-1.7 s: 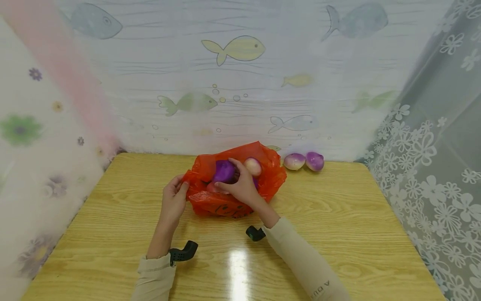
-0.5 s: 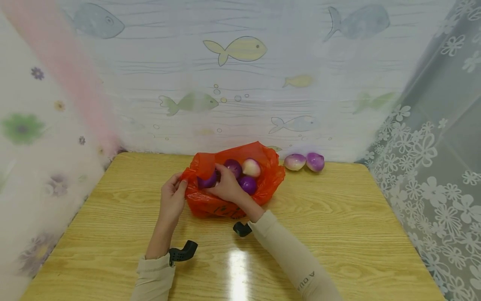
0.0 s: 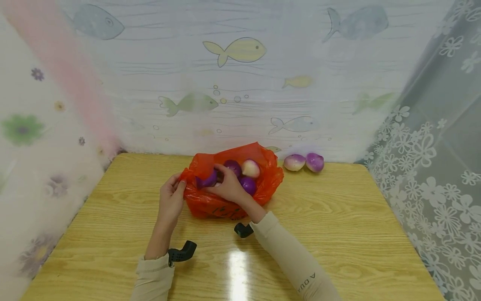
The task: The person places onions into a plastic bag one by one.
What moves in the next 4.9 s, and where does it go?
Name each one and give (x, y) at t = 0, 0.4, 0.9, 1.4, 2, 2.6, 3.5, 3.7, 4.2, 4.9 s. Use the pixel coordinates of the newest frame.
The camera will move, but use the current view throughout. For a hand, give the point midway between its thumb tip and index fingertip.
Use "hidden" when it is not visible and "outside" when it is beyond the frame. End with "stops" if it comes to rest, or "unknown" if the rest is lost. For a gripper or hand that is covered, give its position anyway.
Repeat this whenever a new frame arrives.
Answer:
right hand: (204, 176) (207, 174) (217, 173) (240, 166) (285, 155) (307, 161) (320, 161) (319, 161) (315, 161) (313, 161)

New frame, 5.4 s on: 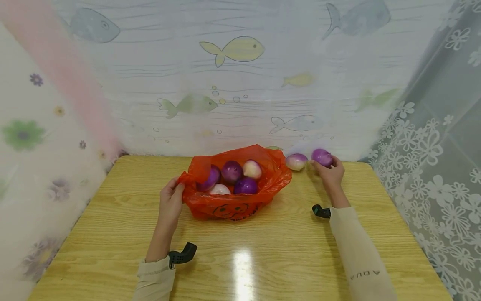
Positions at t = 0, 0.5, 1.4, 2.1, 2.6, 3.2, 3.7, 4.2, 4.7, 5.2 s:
light purple onion: (322, 158) (324, 145) (312, 141) (284, 152) (254, 167) (232, 177) stops
right hand: (320, 158) (321, 145) (310, 142) (283, 153) (254, 168) (230, 178) (225, 176) stops

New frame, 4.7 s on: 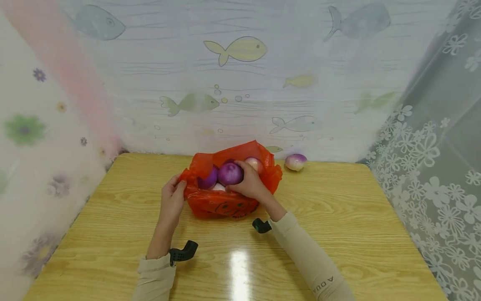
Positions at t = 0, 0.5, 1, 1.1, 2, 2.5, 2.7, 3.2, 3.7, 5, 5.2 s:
purple and white onion: (295, 162) (295, 162) (295, 162) (295, 162) (295, 162) (295, 162) (295, 162) (295, 162) (297, 161) (303, 153) (303, 147)
right hand: (228, 174) (228, 173) (231, 173) (232, 172) (283, 151) (302, 154) (304, 157) (301, 162) (298, 162) (300, 152) (301, 146)

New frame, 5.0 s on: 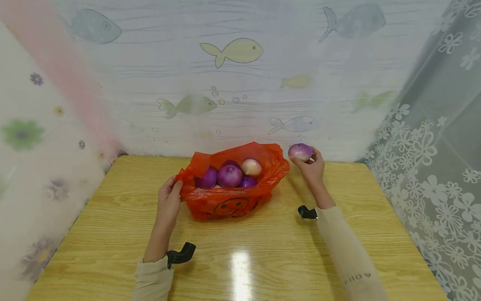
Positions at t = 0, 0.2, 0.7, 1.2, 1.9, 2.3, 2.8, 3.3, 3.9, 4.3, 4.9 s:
purple and white onion: (301, 153) (301, 147) (281, 141) (249, 150) (250, 162) (252, 166) (256, 170) (256, 172) (255, 177) stops
right hand: (298, 152) (299, 146) (279, 142) (249, 150) (248, 160) (249, 164) (252, 169) (252, 175) stops

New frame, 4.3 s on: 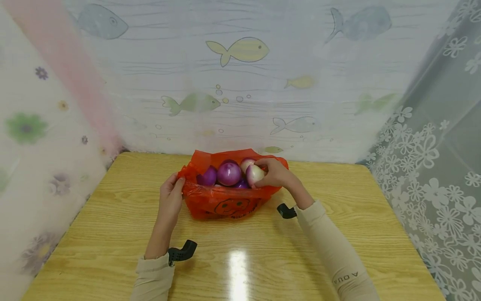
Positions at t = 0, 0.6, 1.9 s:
right hand: (251, 175) (253, 177) (253, 163)

